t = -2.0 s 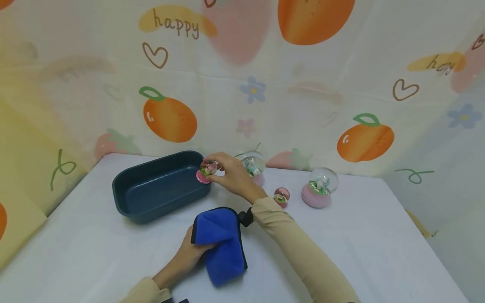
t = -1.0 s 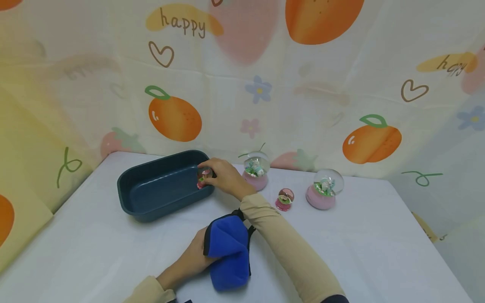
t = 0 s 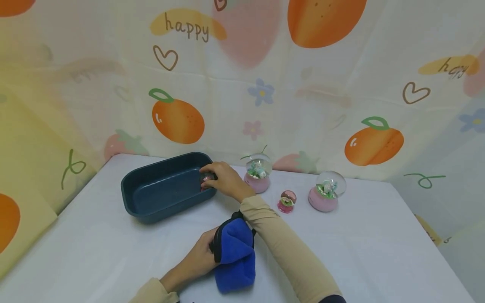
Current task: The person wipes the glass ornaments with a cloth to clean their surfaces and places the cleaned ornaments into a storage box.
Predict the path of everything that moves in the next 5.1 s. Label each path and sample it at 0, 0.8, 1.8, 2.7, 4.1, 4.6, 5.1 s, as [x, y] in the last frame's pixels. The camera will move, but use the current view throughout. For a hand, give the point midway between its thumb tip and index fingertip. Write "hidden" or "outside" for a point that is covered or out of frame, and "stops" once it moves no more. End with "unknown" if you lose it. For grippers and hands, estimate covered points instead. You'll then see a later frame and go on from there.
small snow globe with pink base: [287, 201] [287, 201] [288, 201] [288, 202] [277, 232] [273, 235] [266, 241]
blue cloth with black trim: [235, 253] [235, 252] [237, 251] [237, 251] [238, 248] [240, 243] [241, 241]
left hand: [231, 241] [232, 239] [234, 235] [234, 234] [233, 232] [236, 234] [236, 230]
right hand: [197, 177] [223, 180] [273, 193] [282, 203] [270, 232] [265, 235] [258, 240]

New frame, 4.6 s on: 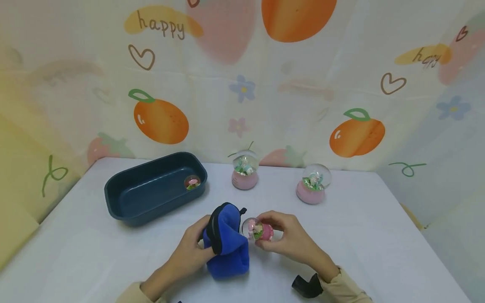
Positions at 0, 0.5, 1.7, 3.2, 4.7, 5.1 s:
small snow globe with pink base: [258, 231] [250, 236] [249, 231] [248, 237] [246, 241] [246, 240]
right hand: [251, 231] [244, 236] [244, 233] [244, 236] [243, 243] [243, 240]

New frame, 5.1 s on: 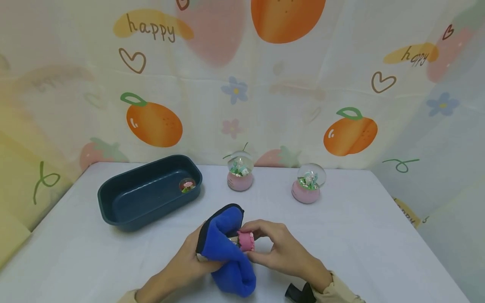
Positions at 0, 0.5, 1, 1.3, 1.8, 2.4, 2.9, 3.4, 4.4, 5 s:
right hand: [238, 241] [239, 241] [239, 243] [238, 241] [238, 238] [240, 242] [239, 232] [241, 235] [238, 246] [238, 243]

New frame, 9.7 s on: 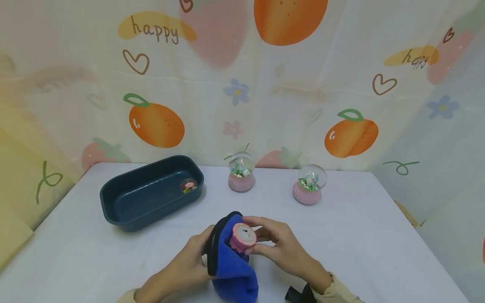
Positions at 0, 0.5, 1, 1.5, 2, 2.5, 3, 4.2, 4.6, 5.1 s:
small snow globe with pink base: [242, 239] [245, 236] [254, 226] [248, 236] [247, 244] [247, 243] [246, 242] [246, 249] stops
blue cloth with black trim: [229, 260] [229, 256] [223, 246] [220, 243] [223, 254] [224, 254] [221, 249] [229, 259] stops
left hand: [228, 247] [224, 245] [221, 237] [217, 231] [224, 241] [223, 242] [219, 236] [229, 247] [222, 243] [225, 245]
right hand: [240, 234] [241, 236] [248, 226] [240, 235] [238, 243] [238, 243] [241, 241] [239, 249] stops

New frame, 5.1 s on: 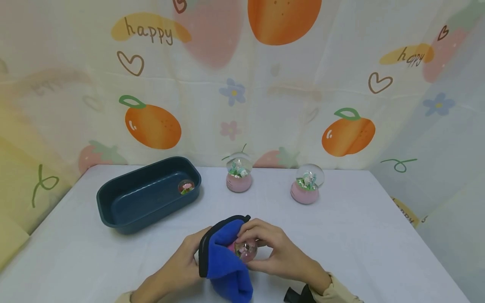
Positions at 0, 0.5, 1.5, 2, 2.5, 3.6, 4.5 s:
left hand: [222, 246] [223, 245] [223, 245] [222, 248] [217, 238] stops

